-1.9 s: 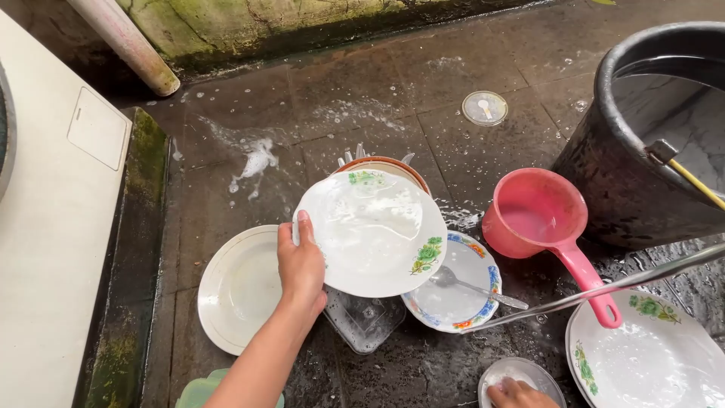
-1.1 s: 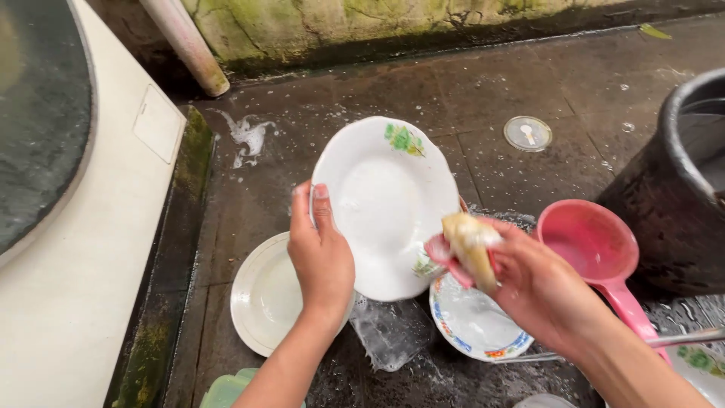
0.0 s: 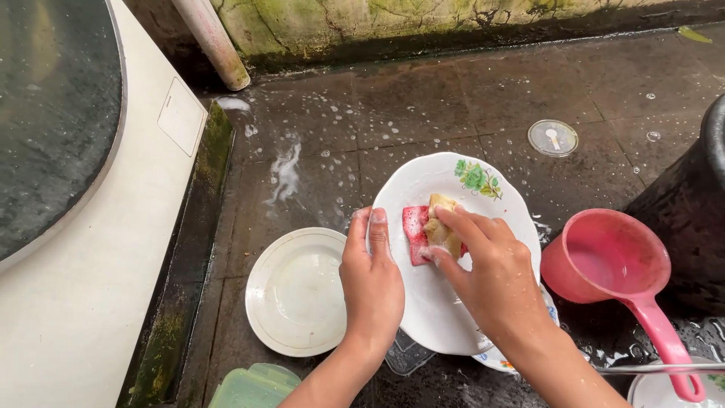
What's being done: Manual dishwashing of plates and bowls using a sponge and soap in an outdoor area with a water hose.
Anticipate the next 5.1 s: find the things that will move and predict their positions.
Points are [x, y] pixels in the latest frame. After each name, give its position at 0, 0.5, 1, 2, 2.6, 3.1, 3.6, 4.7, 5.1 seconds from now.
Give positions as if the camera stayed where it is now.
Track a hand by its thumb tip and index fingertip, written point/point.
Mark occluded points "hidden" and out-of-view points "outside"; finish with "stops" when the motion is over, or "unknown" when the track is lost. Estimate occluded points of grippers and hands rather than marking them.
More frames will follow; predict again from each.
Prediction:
white deep plate with green flower pattern: [453, 253] [454, 257] [459, 255] [445, 243] [459, 244] [474, 274] [474, 263] [474, 255] [477, 243]
yellow sponge with red scouring pad: [437, 230] [463, 228] [422, 268] [406, 220] [407, 206] [406, 224] [458, 174] [418, 183] [424, 185]
left hand: [376, 213]/[388, 214] [376, 216]/[389, 218] [374, 214]/[387, 216] [384, 208]/[386, 203] [387, 204]/[390, 199] [380, 214]/[403, 207] [390, 204]/[394, 197] [391, 201]/[387, 198] [393, 196]/[392, 193]
right hand: [435, 256]/[437, 213] [484, 228]/[484, 212] [440, 302]/[422, 271] [422, 240]/[412, 233] [429, 219]/[415, 209] [437, 255]/[407, 233] [463, 195]/[455, 189] [426, 233]/[404, 213] [422, 230]/[404, 199]

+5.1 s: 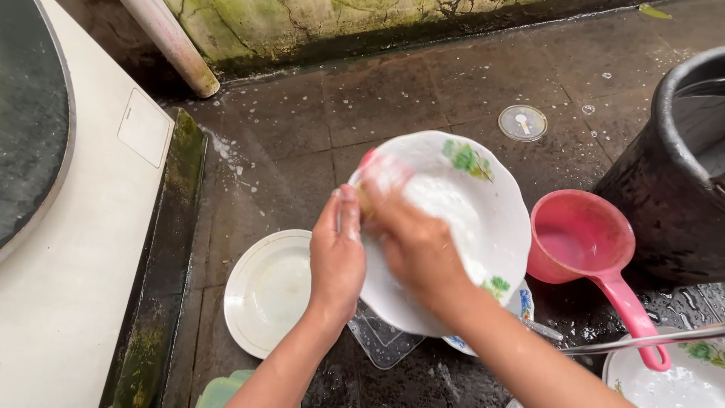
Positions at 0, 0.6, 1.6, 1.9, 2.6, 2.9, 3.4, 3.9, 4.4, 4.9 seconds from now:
white deep plate with green flower pattern: [436, 232] [396, 227] [358, 251] [377, 261] [364, 240] [354, 240] [364, 237] [392, 243] [369, 224] [382, 218]
yellow sponge with red scouring pad: [381, 178] [329, 222] [411, 232] [402, 202] [412, 219] [393, 265] [381, 298] [376, 193] [383, 276] [358, 277]
left hand: [347, 192]/[352, 188] [308, 212]/[327, 205] [292, 235]/[293, 211] [315, 242]/[313, 216] [299, 230]/[301, 202] [274, 224]/[276, 206] [272, 230]/[266, 214] [319, 233]/[322, 208] [293, 219]/[294, 200] [297, 211]/[290, 199]
right hand: [383, 223]/[361, 193] [340, 277]/[323, 222] [418, 258]/[392, 232] [410, 223]/[398, 219] [410, 243]/[405, 242] [398, 290]/[394, 294] [427, 322]/[394, 339] [388, 237]/[356, 200] [368, 309]/[373, 286] [391, 319]/[347, 298]

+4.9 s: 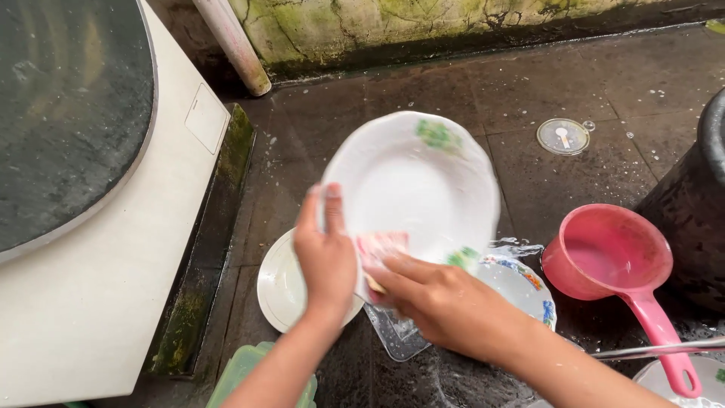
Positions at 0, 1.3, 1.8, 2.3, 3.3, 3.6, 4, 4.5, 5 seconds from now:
white deep plate with green flower pattern: [409, 207] [410, 237] [399, 234] [407, 218] [418, 223] [429, 234] [418, 225] [421, 231] [449, 257]
yellow sponge with red scouring pad: [382, 260] [400, 294] [408, 295] [390, 283] [429, 273] [469, 241] [441, 287] [419, 265] [410, 252]
left hand: [334, 192]/[328, 185] [337, 208]/[343, 206] [322, 207]/[330, 207] [327, 194]/[343, 196] [337, 193]/[360, 204] [347, 198]/[364, 200] [344, 195]/[362, 200] [348, 196]/[362, 201] [376, 211]/[397, 224]
right hand: [410, 302]/[370, 276] [421, 331]/[384, 292] [426, 325]/[386, 318] [432, 323]/[365, 306] [447, 300]/[425, 300] [497, 279]/[476, 293] [495, 318]/[435, 317] [447, 322]/[399, 271] [453, 292]/[398, 245]

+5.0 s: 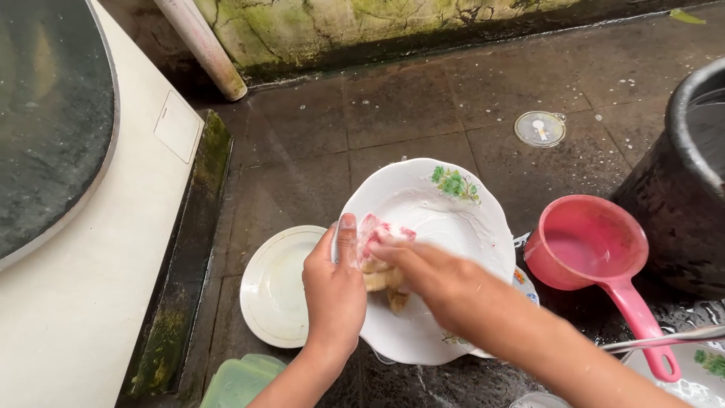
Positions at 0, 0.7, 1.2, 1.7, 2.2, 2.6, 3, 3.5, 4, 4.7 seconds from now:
white deep plate with green flower pattern: [425, 261] [433, 262] [430, 271] [433, 272] [423, 244] [407, 229] [380, 207] [381, 268] [397, 252] [426, 244]
yellow sponge with red scouring pad: [385, 258] [389, 241] [404, 222] [403, 222] [403, 194] [407, 181] [404, 278] [534, 339] [411, 292] [377, 246]
left hand: [348, 218]/[372, 229] [364, 217]/[388, 220] [364, 219]/[391, 239] [364, 220]/[391, 236] [367, 202]/[381, 217] [357, 190]/[365, 184] [321, 186]/[328, 174] [320, 227]/[328, 226] [336, 220]/[334, 217] [358, 202]/[369, 204]
right hand: [431, 296]/[371, 252] [416, 238]/[387, 230] [422, 229]/[414, 217] [419, 236]/[416, 242] [426, 205]/[416, 204] [434, 179]/[429, 205] [422, 276]/[404, 278] [556, 348]/[538, 338] [423, 307]/[410, 297] [386, 264]/[388, 255]

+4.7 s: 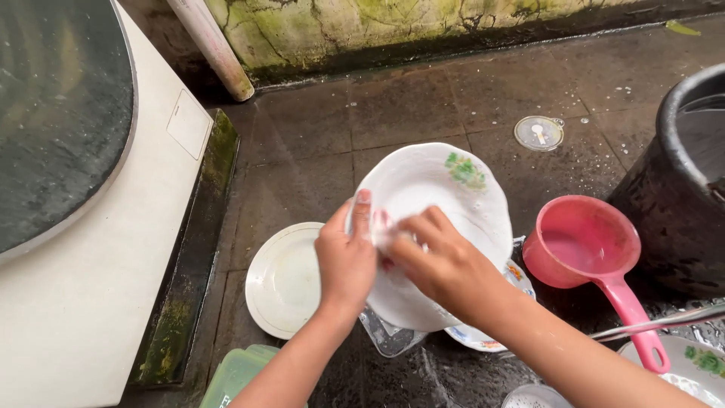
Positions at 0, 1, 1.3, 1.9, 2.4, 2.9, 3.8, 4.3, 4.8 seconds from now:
white deep plate with green flower pattern: [429, 236] [456, 260] [464, 267] [462, 256] [420, 233] [440, 229] [443, 246] [425, 229] [406, 230]
yellow sponge with red scouring pad: [384, 236] [394, 199] [397, 210] [388, 232] [451, 228] [433, 176] [418, 187] [394, 270] [432, 258]
left hand: [367, 194]/[376, 198] [383, 205]/[396, 210] [387, 210]/[401, 213] [371, 195]/[391, 198] [352, 191]/[357, 189] [374, 180]/[385, 187] [377, 193]/[397, 210] [367, 188]/[383, 197] [350, 183]/[364, 189]
right hand: [392, 251]/[394, 244] [415, 211]/[400, 214] [424, 221]/[403, 217] [405, 256]/[377, 246] [450, 257]/[430, 242] [433, 208]/[412, 195] [442, 241]/[412, 200] [426, 308]/[389, 272] [471, 302]/[417, 256]

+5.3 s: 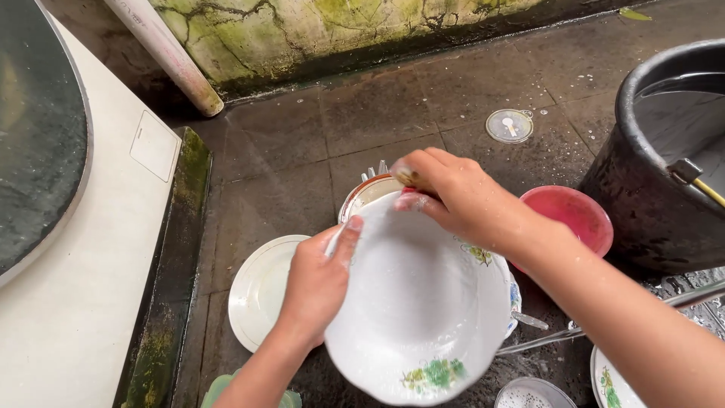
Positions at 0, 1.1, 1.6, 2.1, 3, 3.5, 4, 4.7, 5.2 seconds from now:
white deep plate with green flower pattern: [416, 296] [360, 217] [350, 177] [400, 286] [406, 209] [398, 247] [395, 275] [391, 242] [389, 248]
yellow sponge with red scouring pad: [410, 185] [477, 182] [462, 222] [477, 195] [521, 235] [461, 229] [364, 194] [448, 183] [391, 188]
left hand: [357, 220]/[377, 244] [304, 190]/[293, 167] [292, 210]/[243, 224] [346, 245]/[342, 223] [346, 237]/[328, 217] [404, 237]/[355, 274] [331, 210]/[353, 249] [308, 206]/[317, 252] [322, 210]/[321, 256]
right hand: [398, 204]/[400, 179] [436, 186]/[459, 193] [430, 209]/[432, 206] [437, 204]/[442, 201] [474, 239]/[470, 236] [473, 191]/[458, 196] [357, 219]/[356, 201] [450, 196]/[445, 161] [395, 226]/[378, 195]

